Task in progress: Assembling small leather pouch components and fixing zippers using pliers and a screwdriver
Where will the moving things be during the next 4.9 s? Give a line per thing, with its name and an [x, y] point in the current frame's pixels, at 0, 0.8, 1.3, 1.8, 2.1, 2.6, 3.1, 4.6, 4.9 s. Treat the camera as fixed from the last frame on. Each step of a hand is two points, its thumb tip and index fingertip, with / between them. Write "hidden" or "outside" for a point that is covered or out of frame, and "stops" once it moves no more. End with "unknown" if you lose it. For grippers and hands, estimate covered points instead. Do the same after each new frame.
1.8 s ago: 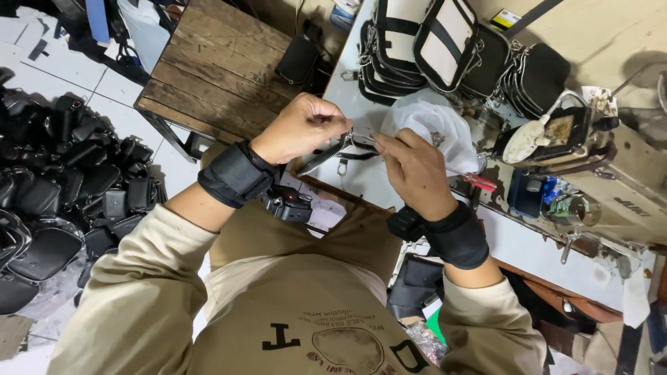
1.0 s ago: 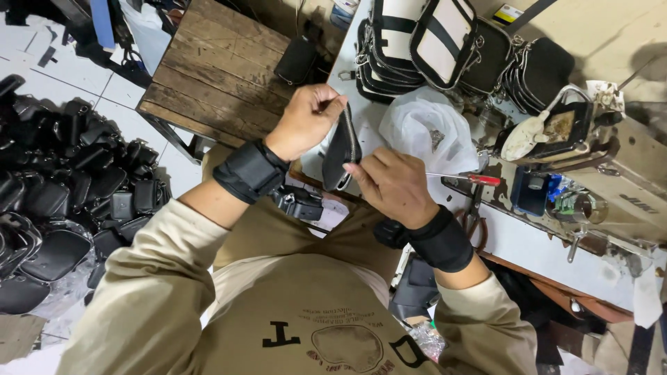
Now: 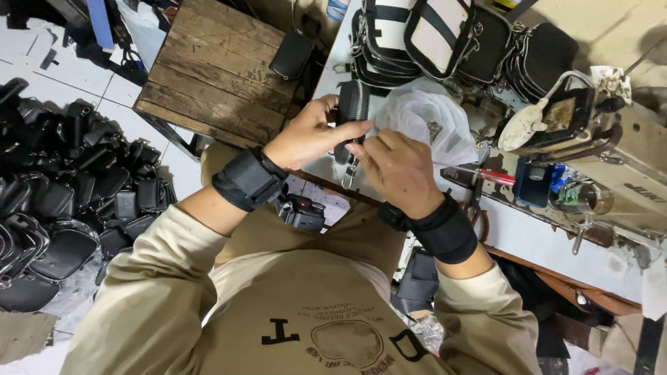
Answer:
small black leather zip pouch: [352, 115] [331, 95] [331, 94] [340, 113] [344, 117] [335, 96] [324, 80] [334, 103] [337, 107]
red-handled screwdriver: [461, 170] [437, 155] [448, 156] [443, 153] [439, 152] [434, 149] hidden [452, 163] [471, 168]
metal zipper slider with pull: hidden [352, 130] [359, 123] [354, 141] [364, 135] [363, 134] [367, 118] hidden [363, 139]
left hand: [373, 125]/[362, 113] [349, 67]/[346, 90] [348, 68]/[341, 88] [353, 88]/[355, 111] [357, 97]/[363, 120] [352, 69]/[349, 94] [327, 56]/[332, 71] [360, 83]/[336, 94] [355, 91]/[344, 101]
right hand: [353, 147]/[374, 159] [359, 153]/[360, 140] [371, 138]/[359, 136] [364, 145]/[361, 143] [364, 141]/[375, 117] [352, 148]/[349, 141] [345, 150]/[355, 153] [356, 134]/[362, 138] [342, 151]/[358, 150]

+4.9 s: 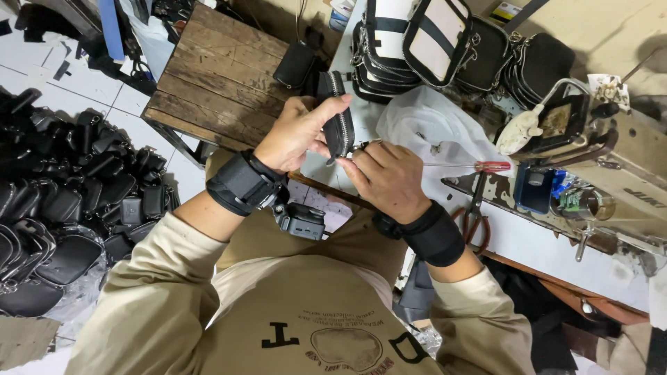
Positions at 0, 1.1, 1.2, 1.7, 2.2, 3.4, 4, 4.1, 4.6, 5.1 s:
small black leather zip pouch: [336, 117] [329, 98] [331, 97] [331, 103] [342, 118] [353, 144] [345, 139] [337, 148] [333, 167] [330, 171]
red-handled screwdriver: [456, 166] [456, 178] [438, 181] stops
metal zipper slider with pull: [361, 147] [350, 150] [352, 151] [350, 165] [340, 176] [345, 193] hidden hidden hidden hidden
left hand: [353, 101]/[343, 111] [341, 81]/[340, 89] [341, 82]/[341, 91] [334, 88]/[347, 92] [352, 135]/[343, 93] [358, 163]/[356, 97] [345, 187]/[340, 97] [344, 141]/[345, 109] [347, 153]/[345, 137] [348, 150]/[347, 146]
right hand: [341, 159]/[356, 158] [390, 154]/[392, 155] [387, 156]/[393, 150] [352, 159]/[355, 148] [376, 144]/[371, 128] [368, 143]/[372, 102] [343, 180]/[369, 106] [335, 190]/[360, 112] [353, 160]/[354, 120] [349, 149]/[346, 141]

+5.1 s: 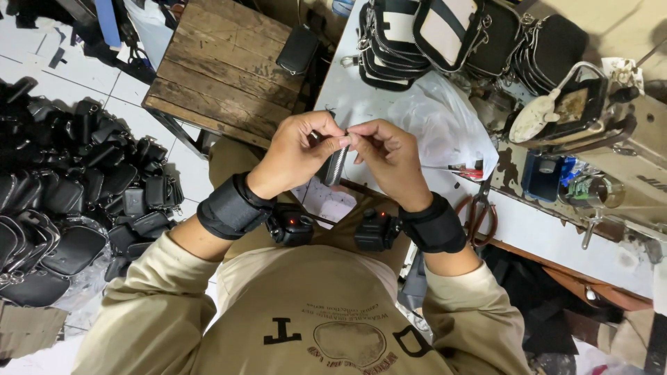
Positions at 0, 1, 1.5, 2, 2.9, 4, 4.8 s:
small black leather zip pouch: [333, 161] [334, 148] [321, 160] [318, 154] [334, 164] [336, 172] [340, 169]
metal zipper slider with pull: hidden hidden [363, 125] [363, 126] [362, 128] [347, 135] [350, 138]
left hand: [352, 140]/[351, 135] [333, 121]/[331, 129] [320, 118]/[321, 125] [324, 116]/[325, 120] [346, 143]/[348, 131] [353, 144]/[354, 134] [344, 139]/[348, 138]
right hand: [353, 138]/[350, 130] [361, 128]/[360, 125] [372, 109]/[373, 101] [378, 127]/[362, 114] [368, 131]/[365, 116] [352, 140]/[348, 131] [357, 151]/[357, 148]

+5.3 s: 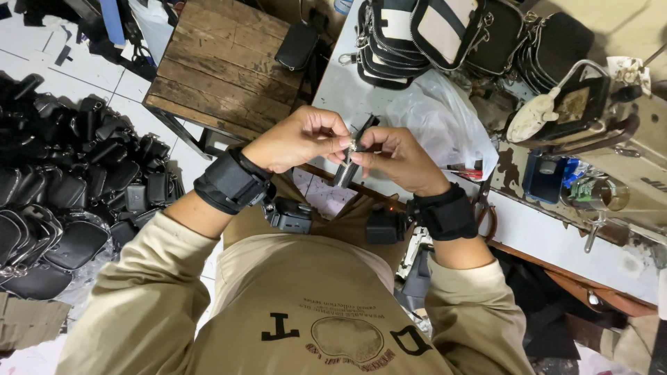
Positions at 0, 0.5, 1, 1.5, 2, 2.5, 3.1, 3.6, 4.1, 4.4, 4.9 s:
small black leather zip pouch: [349, 161] [355, 163] [353, 134] [354, 138] [355, 141] [343, 126] [344, 154] [344, 151] [350, 162] [352, 148] [346, 137]
red-handled screwdriver: [446, 169] [446, 169] [446, 169] [446, 169] [446, 169] [446, 169] [451, 174] [448, 161] [459, 148] [459, 161] [453, 167]
metal zipper slider with pull: [353, 147] [354, 150] [353, 142] [355, 137] [353, 140] [352, 134] [351, 130] [352, 128] [361, 143] [358, 144] hidden
left hand: [350, 143]/[352, 145] [353, 148]/[356, 150] [352, 136]/[353, 138] [358, 129]/[355, 138] [354, 130]/[352, 143] [362, 145]/[358, 138] [347, 127]/[348, 134] [348, 123]/[348, 133] [357, 136]/[356, 143] [358, 127]/[356, 135] [353, 107]/[352, 113]
right hand: [350, 159]/[357, 157] [355, 162]/[360, 161] [348, 154]/[370, 138] [353, 141]/[360, 132] [352, 146]/[360, 138] [356, 141]/[359, 132] [403, 176]/[401, 166] [401, 146]/[388, 136] [368, 149]/[378, 143] [355, 156]/[377, 162] [348, 165]/[368, 172]

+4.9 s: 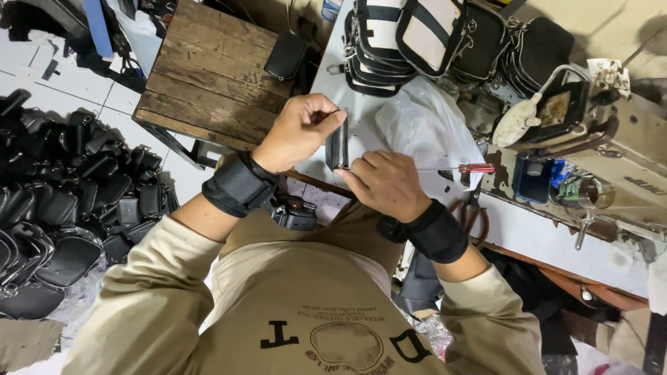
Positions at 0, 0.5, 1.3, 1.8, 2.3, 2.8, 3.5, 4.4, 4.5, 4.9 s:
small black leather zip pouch: [337, 144] [345, 148] [342, 152] [343, 165] [342, 166] [340, 162] [338, 159] stops
red-handled screwdriver: [442, 170] [441, 168] [439, 185] [438, 195] stops
left hand: [343, 114]/[341, 120] [351, 181]/[349, 129] [345, 184]/[349, 136] [351, 188]/[357, 144] [349, 187]/[356, 145] [352, 184]/[357, 140] [351, 180]/[352, 135] stops
right hand: [340, 171]/[360, 177] [352, 158]/[370, 170] [372, 135]/[372, 128] [357, 147]/[364, 144] [356, 159]/[359, 150] [353, 154]/[355, 145] [356, 152]/[350, 140] [351, 151]/[344, 143] [353, 150]/[342, 141] [356, 153]/[345, 138]

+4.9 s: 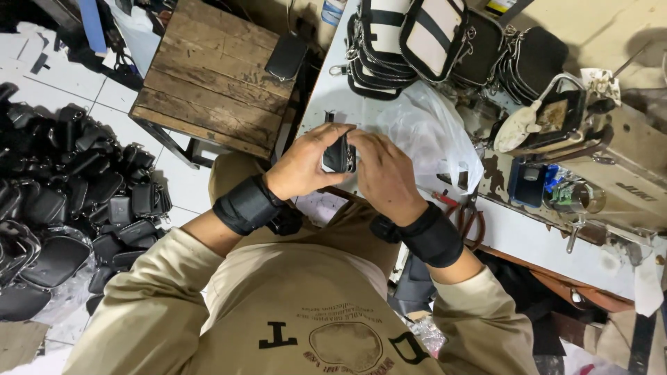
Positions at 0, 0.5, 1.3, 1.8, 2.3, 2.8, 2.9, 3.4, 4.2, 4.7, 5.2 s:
small black leather zip pouch: [339, 154] [341, 152] [342, 133] [354, 163] [351, 171] [348, 174] [347, 175] [347, 174] [347, 170] [346, 165] [350, 161]
left hand: [353, 176]/[354, 130] [351, 173]/[357, 127] [346, 177]/[344, 93] [356, 186]/[368, 144] [356, 193]/[365, 152] [354, 194]/[363, 155] [355, 190]/[362, 155] [358, 186]/[363, 152] [357, 188]/[362, 149] [356, 183]/[361, 142] [355, 180]/[360, 139]
right hand: [358, 152]/[347, 137] [361, 151]/[350, 130] [377, 140]/[380, 113] [365, 149]/[378, 122] [363, 145]/[374, 134] [353, 166]/[363, 152] [353, 166]/[361, 153] [352, 161]/[358, 149] [360, 162]/[361, 157] [354, 157]/[357, 149] [374, 153]/[367, 143]

